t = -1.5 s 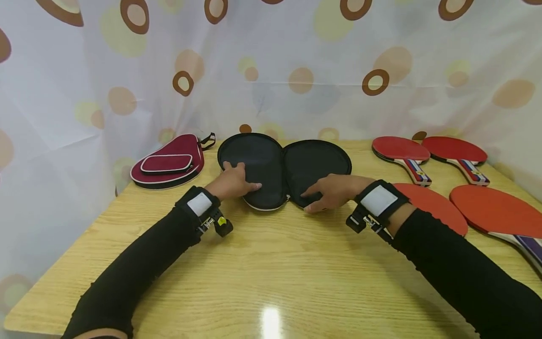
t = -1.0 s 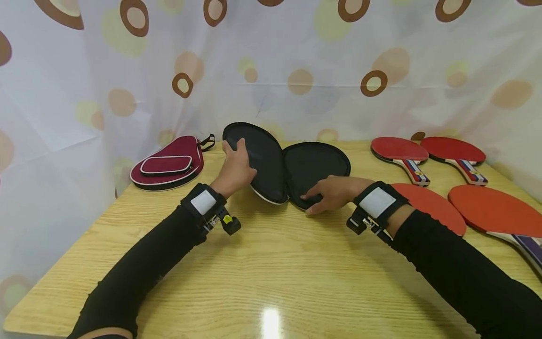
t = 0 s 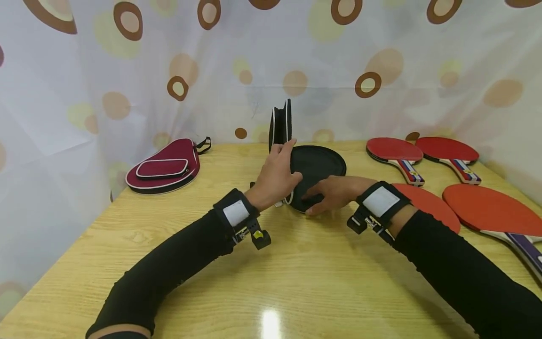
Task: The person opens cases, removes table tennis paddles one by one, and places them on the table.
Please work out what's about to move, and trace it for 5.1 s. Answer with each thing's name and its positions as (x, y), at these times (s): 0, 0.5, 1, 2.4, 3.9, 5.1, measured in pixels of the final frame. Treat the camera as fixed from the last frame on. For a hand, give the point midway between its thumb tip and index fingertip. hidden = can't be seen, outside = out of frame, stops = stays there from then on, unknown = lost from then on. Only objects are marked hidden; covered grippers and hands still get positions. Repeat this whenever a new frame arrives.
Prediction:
black paddle case with white piping: (298, 162) (308, 157) (308, 168) (303, 170) (282, 171) (279, 179)
left hand: (303, 155) (328, 163) (339, 189) (294, 196) (279, 195) (263, 204)
right hand: (309, 203) (349, 161) (341, 158) (317, 209) (305, 196) (319, 193)

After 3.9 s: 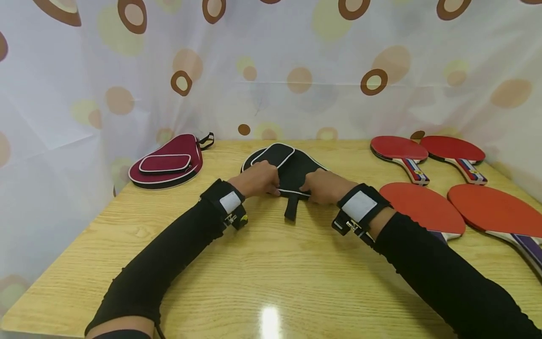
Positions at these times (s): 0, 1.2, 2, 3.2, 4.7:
left hand: (282, 193) (267, 201) (281, 207) (259, 205) (286, 211)
right hand: (309, 194) (323, 191) (293, 205) (310, 199) (301, 209)

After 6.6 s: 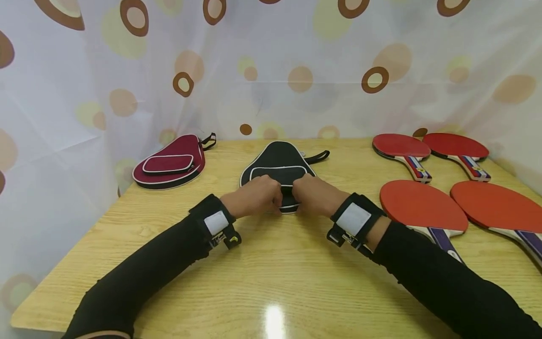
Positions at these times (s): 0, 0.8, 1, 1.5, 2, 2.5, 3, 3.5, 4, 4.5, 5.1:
black paddle case with white piping: (279, 173) (279, 167) (281, 165) (282, 161) (283, 159) (283, 158) (276, 159) (270, 160) (264, 160) (260, 159) hidden
left hand: (286, 211) (290, 202) (291, 198) (292, 192) (291, 190) (291, 188) (286, 189) (278, 190) (271, 189) (267, 188) unknown
right hand: (307, 207) (309, 200) (309, 197) (308, 191) (308, 188) (307, 189) (302, 184) (303, 182) (304, 180) (305, 174) unknown

